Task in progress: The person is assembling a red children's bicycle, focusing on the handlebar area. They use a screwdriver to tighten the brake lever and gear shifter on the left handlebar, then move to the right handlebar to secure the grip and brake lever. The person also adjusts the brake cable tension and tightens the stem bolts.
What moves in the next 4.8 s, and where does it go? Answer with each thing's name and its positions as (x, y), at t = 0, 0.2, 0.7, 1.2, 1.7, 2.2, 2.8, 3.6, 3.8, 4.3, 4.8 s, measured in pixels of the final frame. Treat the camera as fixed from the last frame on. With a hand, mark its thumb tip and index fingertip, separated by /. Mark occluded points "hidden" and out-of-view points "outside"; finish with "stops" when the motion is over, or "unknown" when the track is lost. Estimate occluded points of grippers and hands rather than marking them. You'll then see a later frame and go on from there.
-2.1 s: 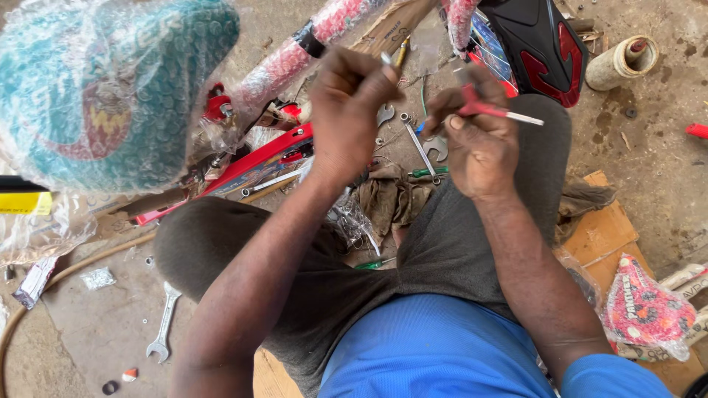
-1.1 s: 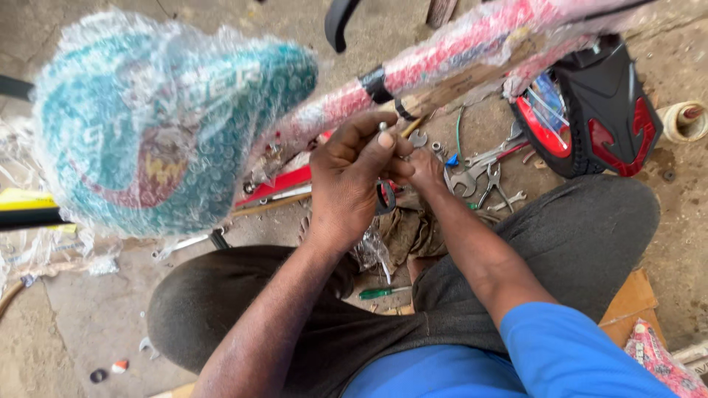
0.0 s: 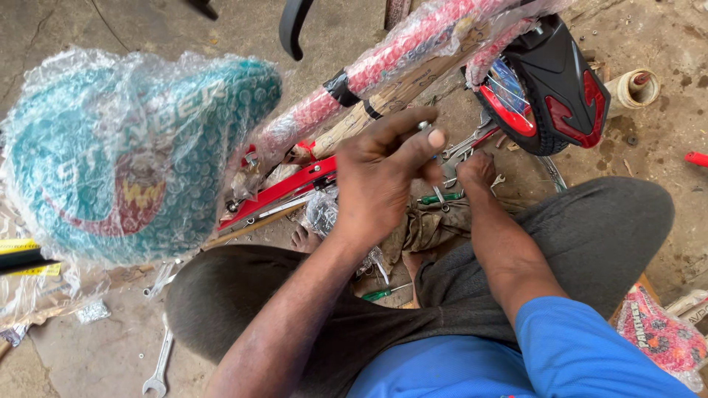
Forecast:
red Y-shaped hex wrench: hidden hidden (460, 112) (430, 189) (425, 178) (453, 167) (438, 176) (445, 173) (456, 173) (506, 153) (492, 150)
metal pliers: (470, 166) (470, 161) (452, 154) (427, 196) (438, 187) (430, 210) (479, 200) (490, 182) (479, 170) (538, 195) (554, 224)
small silver bolt: (425, 127) (423, 120) (406, 138) (392, 153) (404, 135) (430, 123) (419, 131) (419, 126) (422, 124) (433, 125) (430, 125)
left hand: (436, 138)/(434, 116) (431, 126)/(434, 101) (415, 150)/(401, 143) (397, 154)/(397, 153) (390, 160)/(371, 116) (402, 193)/(403, 189) (392, 218)/(401, 182) (397, 196)/(380, 162) (401, 197)/(393, 171) (408, 201)/(403, 177) (396, 196)/(392, 169)
right hand: (462, 159)/(477, 152) (460, 168)/(476, 161) (439, 125)/(434, 111) (401, 156)/(400, 139) (408, 143)/(409, 130) (440, 130)/(441, 120) (422, 141)/(425, 128) (474, 124)/(453, 134) (459, 164)/(459, 152) (499, 165)/(521, 147) (483, 186)/(487, 184)

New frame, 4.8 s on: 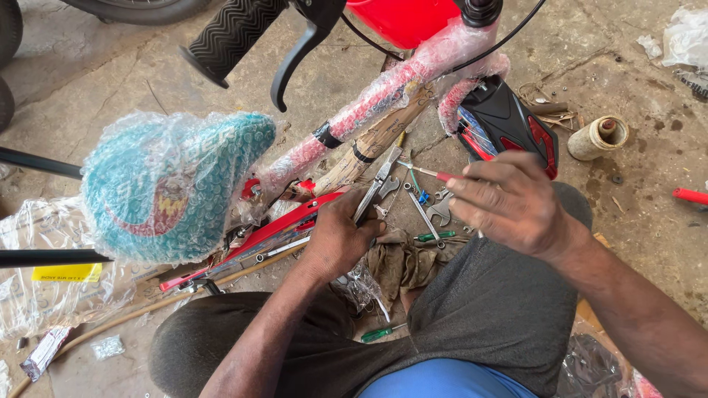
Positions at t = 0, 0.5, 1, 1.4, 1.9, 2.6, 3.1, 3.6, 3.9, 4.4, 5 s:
red Y-shaped hex wrench: (451, 180) (448, 188) (456, 192) (463, 205) (458, 213) (461, 209) (470, 218) (519, 182) (616, 209) (478, 221) (478, 206)
metal pliers: (379, 180) (375, 177) (380, 182) (386, 193) (385, 197) (389, 193) (390, 199) (393, 144) (400, 131) hidden hidden
small silver bolt: (404, 164) (399, 161) (403, 163) (414, 184) (411, 187) (416, 182) (422, 193) (505, 178) (559, 169) hidden hidden
left hand: (381, 225)/(378, 203) (379, 213)/(372, 199) (389, 218)/(379, 201) (389, 212)/(375, 193) (389, 222)/(376, 199) (395, 218)/(381, 192) (396, 220)/(383, 197) (402, 180)/(398, 170) (402, 163)/(395, 161) (407, 185)/(397, 180) (482, 200)/(479, 202)
right hand: (448, 211)/(450, 208) (449, 206)/(446, 199) (442, 219)/(461, 181) (495, 189)/(451, 195) (448, 236)/(453, 203) (472, 214)/(485, 195) (506, 207)/(466, 195) (549, 175)/(511, 168) (644, 207)/(612, 197) (486, 211)/(479, 203) (555, 265)/(545, 256)

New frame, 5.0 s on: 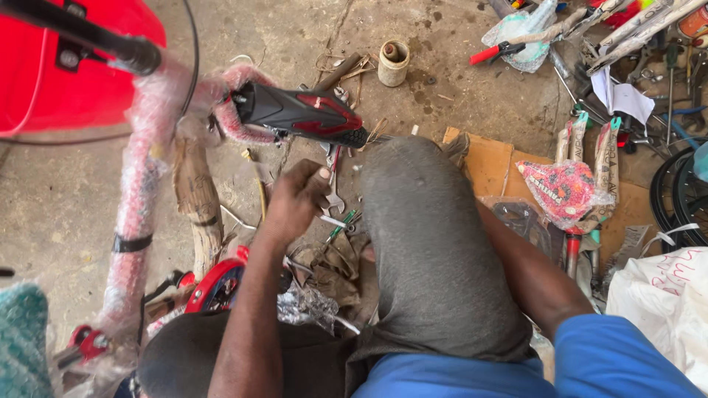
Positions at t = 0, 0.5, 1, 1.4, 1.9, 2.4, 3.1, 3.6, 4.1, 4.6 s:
red Y-shaped hex wrench: (344, 177) (336, 167) (274, 170) (254, 150) (335, 116) (378, 53) (359, 124) (375, 108) (410, 199) hidden
small box of hardware: hidden hidden hidden hidden hidden hidden hidden (464, 36) (409, 117) (409, 117)
left hand: (326, 179)/(329, 181) (297, 185)/(295, 193) (243, 174)/(245, 193) (213, 163)/(230, 186) (291, 118)/(293, 141) (341, 77)/(352, 98) (343, 133)/(354, 143) (356, 122)/(366, 132) (385, 208)/(390, 220) (330, 247)/(332, 244)
right hand: (431, 176)/(423, 174) (326, 176)/(317, 183) (319, 187)/(305, 172) (410, 247)/(416, 246) (445, 262)/(440, 261) (429, 200)/(426, 196) (497, 41)/(507, 37) (454, 57)/(464, 50) (419, 173)/(403, 189) (404, 219)/(409, 217)

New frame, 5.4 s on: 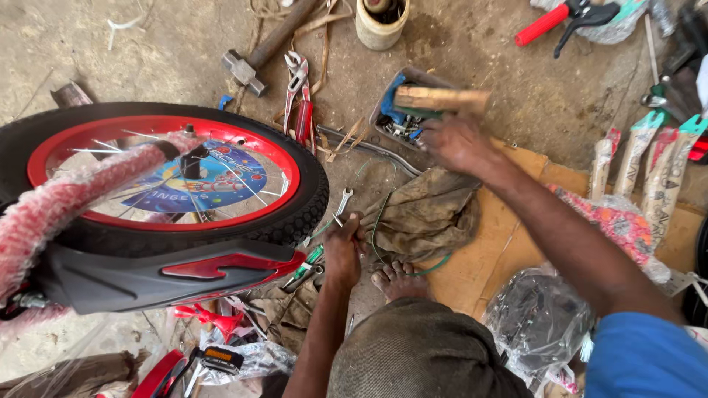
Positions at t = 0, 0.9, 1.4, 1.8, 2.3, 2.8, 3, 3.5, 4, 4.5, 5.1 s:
small silver bolt: hidden hidden hidden outside (163, 375) (178, 375) (177, 373) (175, 367) (178, 356) hidden hidden
wooden block: (440, 99) (445, 85) (433, 158) (399, 369) stops
left hand: (353, 217)/(361, 220) (346, 245)/(346, 246) outside outside outside outside/(180, 391) outside/(180, 385) (150, 383)/(188, 377) outside outside outside
right hand: (435, 148)/(432, 142) (432, 128)/(431, 120) outside outside (192, 345)/(178, 341) (190, 360)/(185, 355) (182, 368)/(177, 367) (187, 363)/(182, 361) (188, 365)/(174, 356) outside outside

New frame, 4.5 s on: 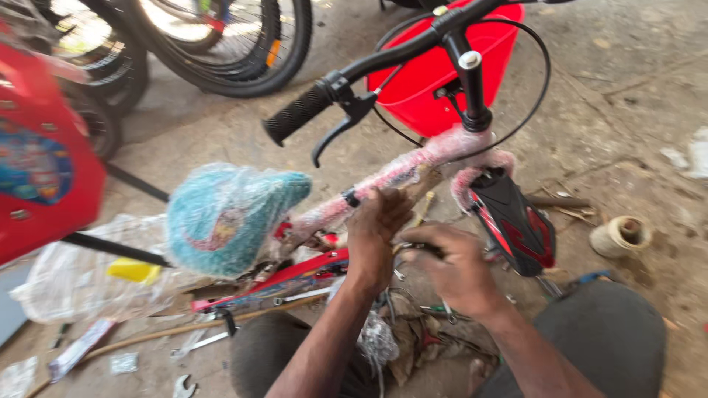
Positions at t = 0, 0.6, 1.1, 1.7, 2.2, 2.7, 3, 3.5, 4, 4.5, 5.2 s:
small silver bolt: hidden hidden (393, 236) (390, 215) (402, 198) (348, 88) (344, 83) (349, 77) hidden hidden hidden
red children's bicycle: (351, 198) (351, 198) (351, 198) (351, 198) (354, 196) (351, 198) (346, 199) (337, 197) (325, 197) (342, 193) (342, 193)
left hand: (375, 188)/(399, 185) (370, 202)/(402, 212) (384, 210)/(404, 218) (340, 103)/(327, 61) (355, 149)/(318, 88) (356, 141)/(328, 90) (364, 138)/(330, 70) (342, 112)/(326, 62) (323, 105)/(324, 51) (252, 118)/(251, 105) (315, 219)/(353, 194)
right hand: (405, 253)/(403, 233) (397, 249)/(385, 232) (400, 229)/(397, 219) (398, 223)/(397, 213) (408, 211)/(407, 201) (366, 99)/(358, 88) (354, 91)/(351, 83) (356, 85)/(361, 72) (344, 71)/(365, 64) (394, 297)/(390, 312) (373, 239)/(364, 225)

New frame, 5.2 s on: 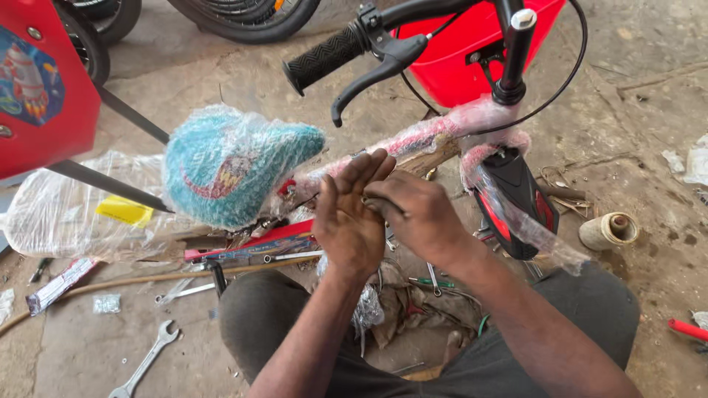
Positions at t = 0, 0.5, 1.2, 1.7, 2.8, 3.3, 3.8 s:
red children's bicycle: (371, 155) (371, 155) (353, 154) stops
left hand: (320, 178)/(363, 157) (370, 124)/(365, 150) (389, 43)/(353, 23) (377, 40)/(354, 28) (381, 42)/(357, 42) (382, 44)/(358, 47) (383, 42)/(356, 48)
right hand: (379, 207)/(373, 191) (433, 59)/(439, 54) outside (386, 25)/(380, 9) (388, 21)/(379, 13) outside outside

